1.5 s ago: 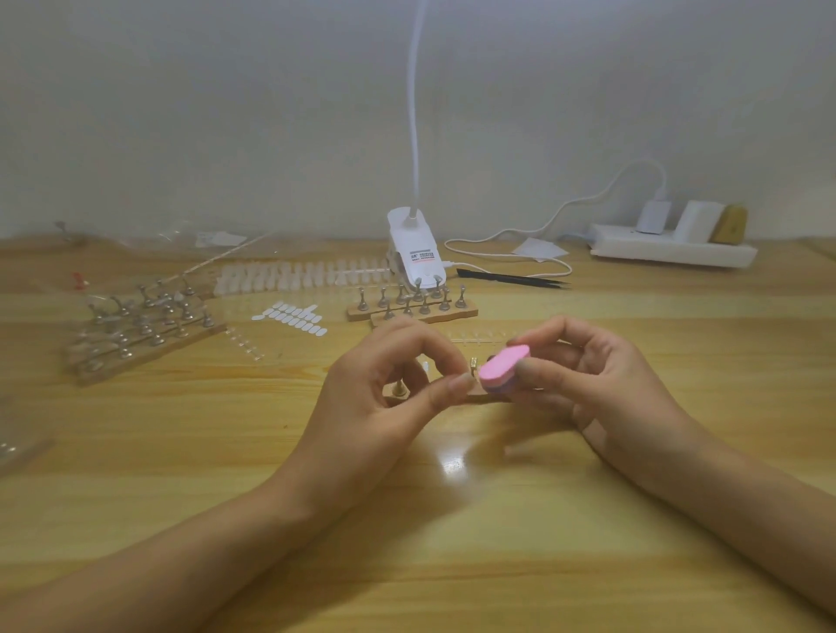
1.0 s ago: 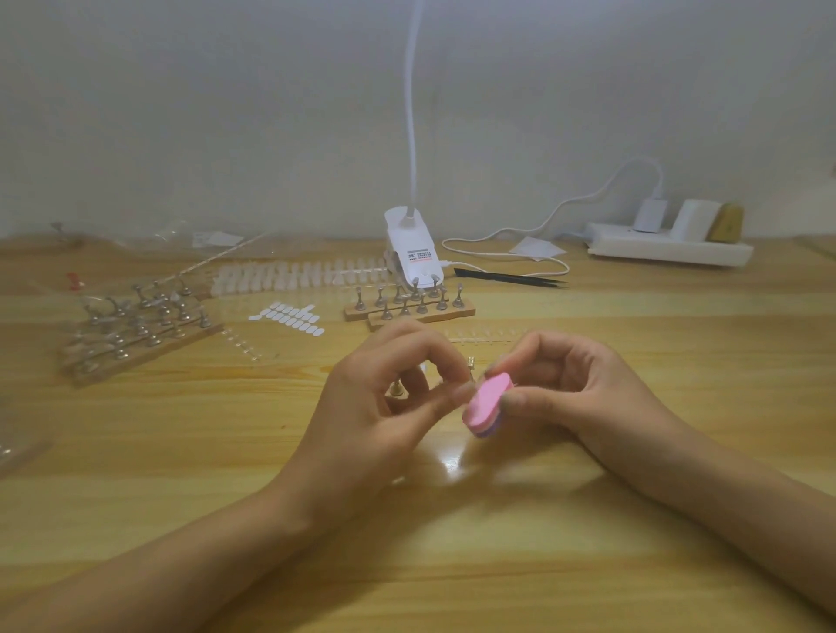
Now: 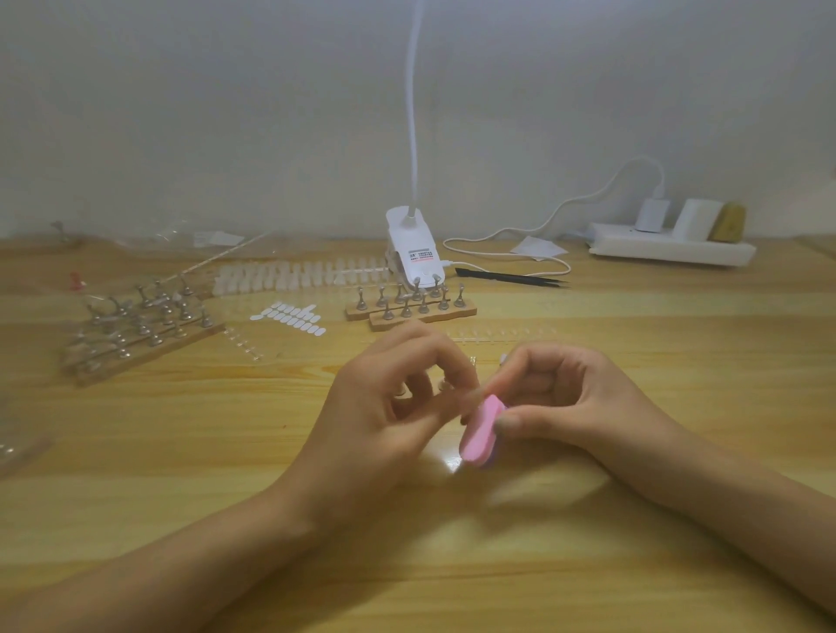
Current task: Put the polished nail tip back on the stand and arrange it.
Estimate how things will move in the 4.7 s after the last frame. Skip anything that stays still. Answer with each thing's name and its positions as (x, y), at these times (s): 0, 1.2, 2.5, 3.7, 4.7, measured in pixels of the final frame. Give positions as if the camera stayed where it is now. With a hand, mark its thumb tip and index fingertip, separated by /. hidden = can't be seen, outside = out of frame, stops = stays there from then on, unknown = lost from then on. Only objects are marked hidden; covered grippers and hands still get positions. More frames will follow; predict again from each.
pink and purple nail buffer: (482, 431) (495, 404) (495, 393) (489, 404) (562, 368)
clear artificial nail tip: (477, 394) (483, 400) (480, 394) (481, 397) (464, 369)
left hand: (485, 394)/(472, 398) (489, 401)/(478, 409) (486, 397)/(474, 402) (477, 388)/(470, 400) (472, 369)/(456, 383)
right hand: (482, 427)/(485, 396) (488, 401)/(493, 378) (499, 387)/(494, 363) (497, 401)/(495, 378) (547, 379)/(546, 352)

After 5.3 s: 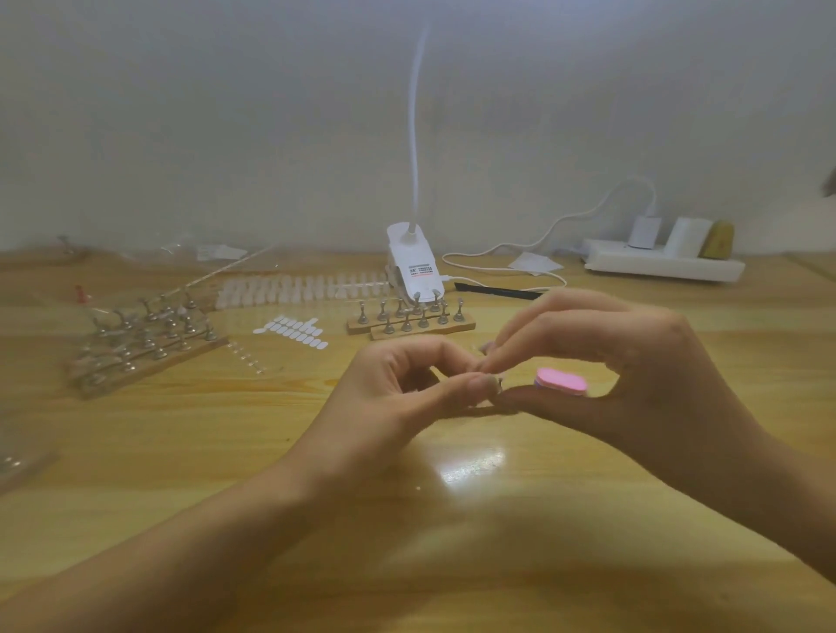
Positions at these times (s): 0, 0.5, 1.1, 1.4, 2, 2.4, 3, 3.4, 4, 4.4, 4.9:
clear artificial nail tip: (500, 380) (480, 368) (469, 376) stops
left hand: (506, 392)/(495, 401) (512, 408)/(488, 323) (487, 376)/(481, 320) (482, 372)/(475, 316) (483, 377)/(476, 315) (478, 378)/(475, 311) (458, 373)/(456, 304) (467, 377)/(455, 304) (454, 376)/(455, 312) (463, 384)/(459, 314) (452, 383)/(456, 319)
right hand: (493, 398)/(487, 372) (479, 378)/(478, 361) (467, 383)/(471, 373) (467, 385)/(469, 374) (474, 357)/(473, 358) (524, 337)/(518, 391) (444, 387)/(443, 376) (444, 379)/(448, 375) (450, 380)/(447, 379) (454, 386)/(446, 358) (451, 389)/(447, 381)

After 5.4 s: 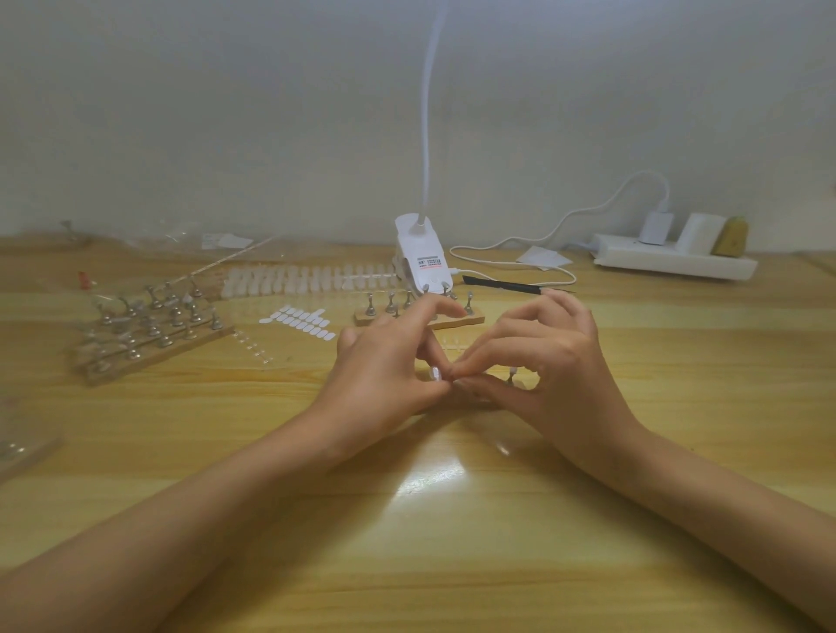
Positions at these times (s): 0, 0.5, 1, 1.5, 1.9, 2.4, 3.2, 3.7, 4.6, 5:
pink and purple nail buffer: hidden hidden (572, 378) (572, 378) (572, 378) (572, 378) (572, 378) (569, 368) (512, 393) (505, 392)
clear artificial nail tip: hidden hidden hidden hidden hidden hidden (416, 317) (476, 320) (482, 397) (483, 400)
left hand: (470, 376)/(467, 310) (466, 376)/(470, 312) (448, 327)/(457, 317) (439, 345)/(433, 329) (382, 347)/(397, 331) (424, 351)/(425, 332) (421, 316)/(410, 326) (472, 318)/(469, 325) (487, 401)/(459, 406) (498, 408)/(474, 406)
right hand: (453, 379)/(457, 372) (453, 379)/(457, 372) (541, 326)/(528, 314) (527, 351)/(519, 340) (530, 346)/(519, 339) (530, 356)/(521, 337) (530, 361)/(531, 336) (553, 369)/(552, 367) (511, 392)/(519, 377) (504, 395)/(524, 381)

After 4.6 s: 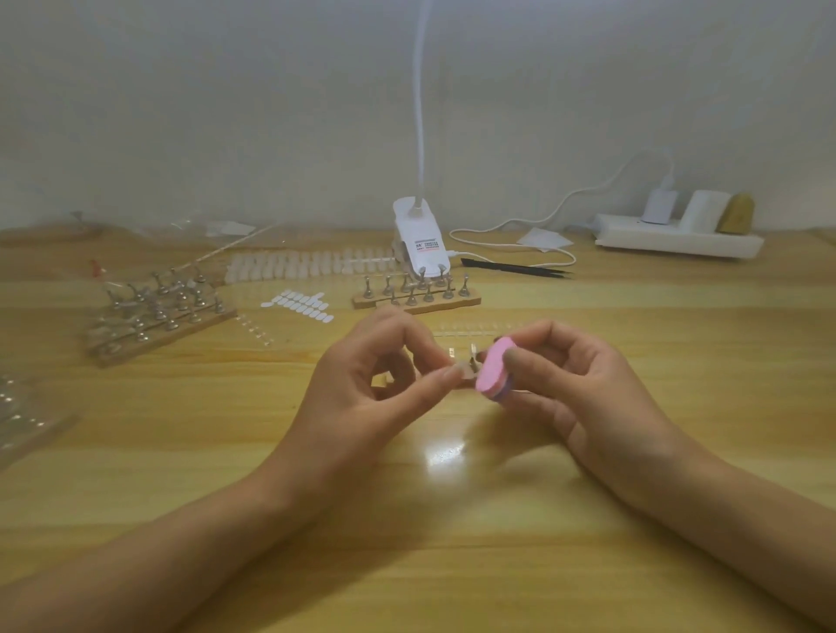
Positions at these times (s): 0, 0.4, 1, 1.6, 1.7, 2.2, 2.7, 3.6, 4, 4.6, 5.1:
pink and purple nail buffer: (496, 368) (490, 367) (477, 390) (471, 406) (493, 370) (479, 404) (494, 385) (485, 386) (491, 376) (473, 404) (491, 370)
clear artificial nail tip: (465, 371) (468, 375) (465, 375) (468, 375) (469, 376) (469, 375) (479, 397) (470, 384) stops
left hand: (469, 375)/(444, 380) (482, 381)/(459, 380) (474, 377)/(459, 381) (473, 380)/(458, 383) (476, 381)/(460, 385) (479, 380)/(461, 385) (485, 392)/(477, 397) (477, 385)/(466, 386) (485, 389)/(467, 388) (476, 379)/(460, 381) (479, 381)/(462, 384)
right hand: (493, 366)/(503, 352) (486, 369)/(507, 356) (471, 374)/(499, 363) (470, 385)/(495, 373) (499, 365)/(512, 361) (471, 377)/(494, 372) (501, 365)/(502, 364) (476, 371)/(497, 366) (502, 364)/(507, 358) (462, 393)/(489, 376) (490, 369)/(511, 359)

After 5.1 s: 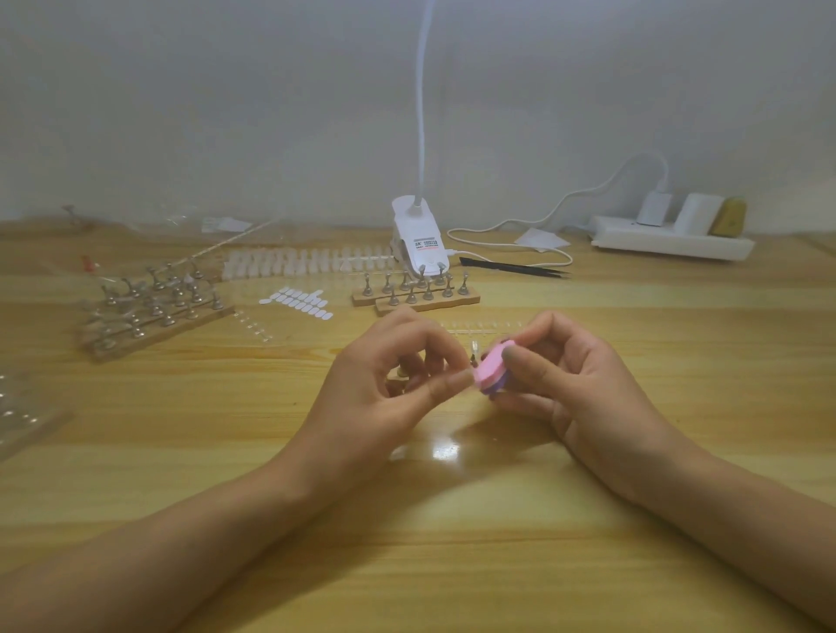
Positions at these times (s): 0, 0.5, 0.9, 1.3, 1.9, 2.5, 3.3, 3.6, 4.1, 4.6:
pink and purple nail buffer: (494, 367) (494, 369) (496, 361) (492, 367) (493, 373) (482, 402) hidden hidden (558, 330) (558, 330)
clear artificial nail tip: (474, 373) (470, 370) (473, 375) (469, 372) (473, 379) (473, 376) (490, 382) (495, 378) (510, 339) (503, 343)
left hand: (482, 377)/(465, 380) (481, 373)/(463, 378) (481, 376)/(467, 377) (477, 376)/(464, 376) (483, 378)/(472, 383) (479, 373)/(470, 382) (492, 388)/(483, 397) (497, 380)/(489, 391) (439, 384)/(430, 304) (430, 383)/(429, 308)
right hand: (494, 365)/(514, 355) (486, 369)/(513, 357) (495, 370)/(513, 356) (499, 366)/(513, 355) (503, 361)/(513, 354) (476, 379)/(498, 369) (476, 401)/(472, 372) (476, 408)/(485, 375) (494, 355)/(521, 338) (483, 357)/(516, 342)

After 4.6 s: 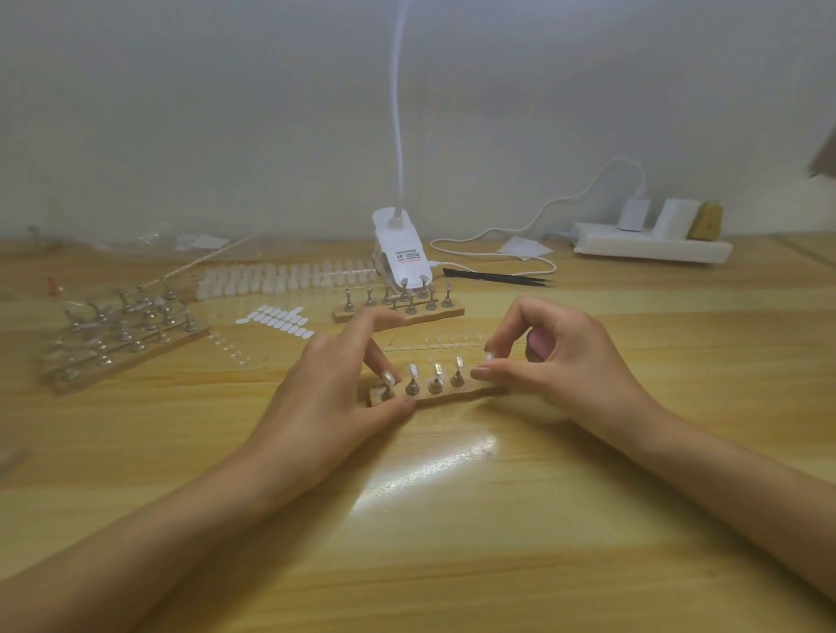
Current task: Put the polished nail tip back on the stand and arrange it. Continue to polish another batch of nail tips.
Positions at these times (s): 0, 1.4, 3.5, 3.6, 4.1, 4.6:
pink and purple nail buffer: (537, 347) (537, 347) (537, 347) (537, 347) (537, 347) (567, 316)
wooden stand with five nail tips: (438, 388) (438, 390) outside hidden hidden hidden
left hand: (415, 401)/(411, 324) (413, 405)/(405, 314) (591, 339)/(638, 319) (576, 363)/(635, 345) (528, 289)/(544, 230) (381, 331)/(355, 246)
right hand: (468, 372)/(501, 357) (524, 372)/(492, 340) outside outside (564, 366)/(536, 308) (542, 326)/(543, 325)

